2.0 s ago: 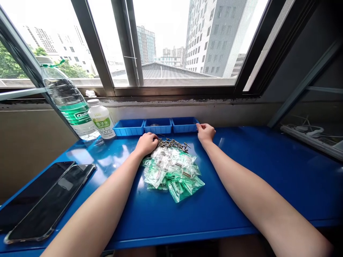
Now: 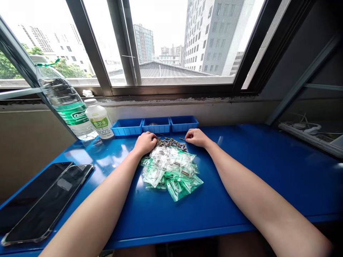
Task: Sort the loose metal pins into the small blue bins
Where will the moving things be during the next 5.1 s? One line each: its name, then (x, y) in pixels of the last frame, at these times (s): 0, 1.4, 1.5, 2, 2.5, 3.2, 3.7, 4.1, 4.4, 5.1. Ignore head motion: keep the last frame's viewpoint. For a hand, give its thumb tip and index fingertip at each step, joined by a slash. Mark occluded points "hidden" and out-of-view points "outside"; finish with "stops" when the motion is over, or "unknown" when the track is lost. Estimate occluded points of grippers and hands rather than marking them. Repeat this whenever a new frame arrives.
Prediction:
metal pin: (183, 139) (188, 122) (188, 125) hidden hidden hidden hidden hidden hidden hidden
metal pin: hidden hidden hidden (186, 137) (184, 134) (190, 121) (190, 123) hidden hidden hidden
right hand: (187, 140)/(186, 141) (189, 122)/(190, 122) (189, 123)/(189, 122) (187, 131)/(187, 133) (184, 133)/(182, 134) (190, 120)/(191, 120) (190, 122)/(191, 122) (192, 123)/(191, 122) (182, 136)/(181, 136) (177, 142)/(179, 142)

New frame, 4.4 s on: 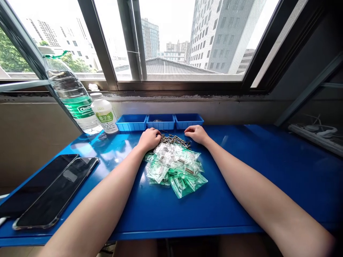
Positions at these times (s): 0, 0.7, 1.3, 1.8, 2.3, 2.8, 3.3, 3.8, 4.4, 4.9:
metal pin: hidden (181, 138) (186, 129) (199, 117) (192, 121) hidden hidden hidden hidden hidden
metal pin: hidden hidden hidden hidden hidden hidden hidden (184, 129) (186, 125) (193, 119)
right hand: (186, 133)/(184, 134) (181, 139)/(183, 140) (187, 127)/(186, 125) (198, 117)/(198, 117) (192, 120)/(193, 120) (193, 121)/(192, 121) (180, 138)/(179, 139) (181, 129)/(183, 129) (185, 124)/(185, 124) (194, 120)/(195, 120)

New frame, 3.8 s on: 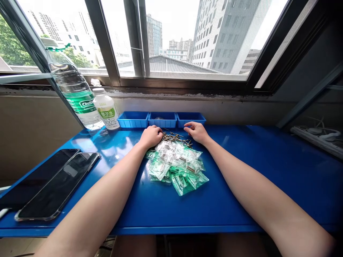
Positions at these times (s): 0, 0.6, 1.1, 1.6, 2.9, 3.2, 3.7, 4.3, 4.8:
metal pin: (185, 128) (187, 123) (195, 118) hidden hidden hidden hidden hidden hidden
metal pin: hidden hidden hidden hidden hidden (182, 134) (192, 118) (196, 119) hidden
right hand: (183, 128)/(185, 128) (187, 123)/(186, 123) (196, 119)/(197, 119) (194, 120)/(193, 118) (183, 135)/(181, 135) (183, 135)/(182, 136) (193, 118)/(193, 125) (198, 117)/(199, 124) (199, 118)/(199, 124)

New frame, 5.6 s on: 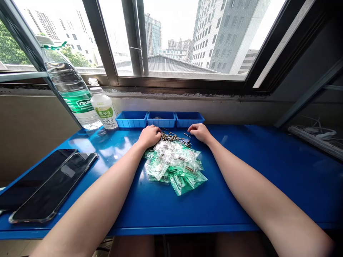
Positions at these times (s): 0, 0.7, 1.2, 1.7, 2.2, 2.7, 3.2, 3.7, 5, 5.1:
metal pin: (187, 135) (184, 131) (188, 124) (197, 119) (194, 119) (193, 119) (191, 119) hidden hidden hidden
right hand: (191, 132)/(188, 132) (187, 133)/(188, 135) (189, 123)/(193, 130) (199, 118)/(200, 121) (198, 118)/(197, 122) (196, 116)/(196, 121) (193, 117)/(193, 120) (192, 117)/(191, 122) (182, 139)/(180, 138) (182, 139)/(181, 138)

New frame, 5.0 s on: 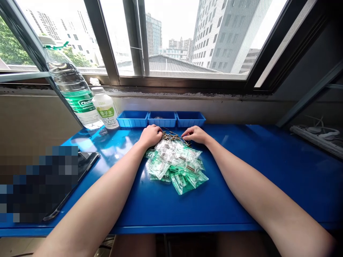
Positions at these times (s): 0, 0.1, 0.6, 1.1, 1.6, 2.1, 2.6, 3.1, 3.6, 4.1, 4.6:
metal pin: hidden hidden (187, 131) hidden hidden hidden hidden (190, 117) (192, 118) hidden hidden
right hand: (183, 138)/(181, 137) (183, 138)/(182, 137) (189, 132)/(188, 133) (189, 134)/(183, 133) (185, 128)/(183, 128) (185, 128)/(183, 127) (189, 126)/(186, 120) (191, 119)/(192, 123) (192, 118)/(193, 123) (193, 118)/(191, 121) (184, 128)/(183, 129)

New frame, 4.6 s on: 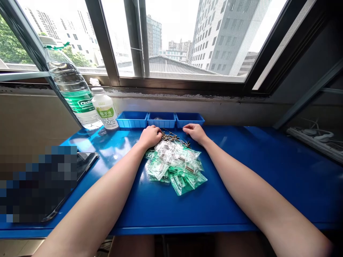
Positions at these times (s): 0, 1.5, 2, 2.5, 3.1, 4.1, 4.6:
right hand: (183, 129)/(183, 130) (183, 122)/(186, 127) (185, 123)/(187, 126) (186, 124)/(189, 123) (189, 120)/(191, 121) (189, 124)/(188, 119) (189, 128)/(187, 127)

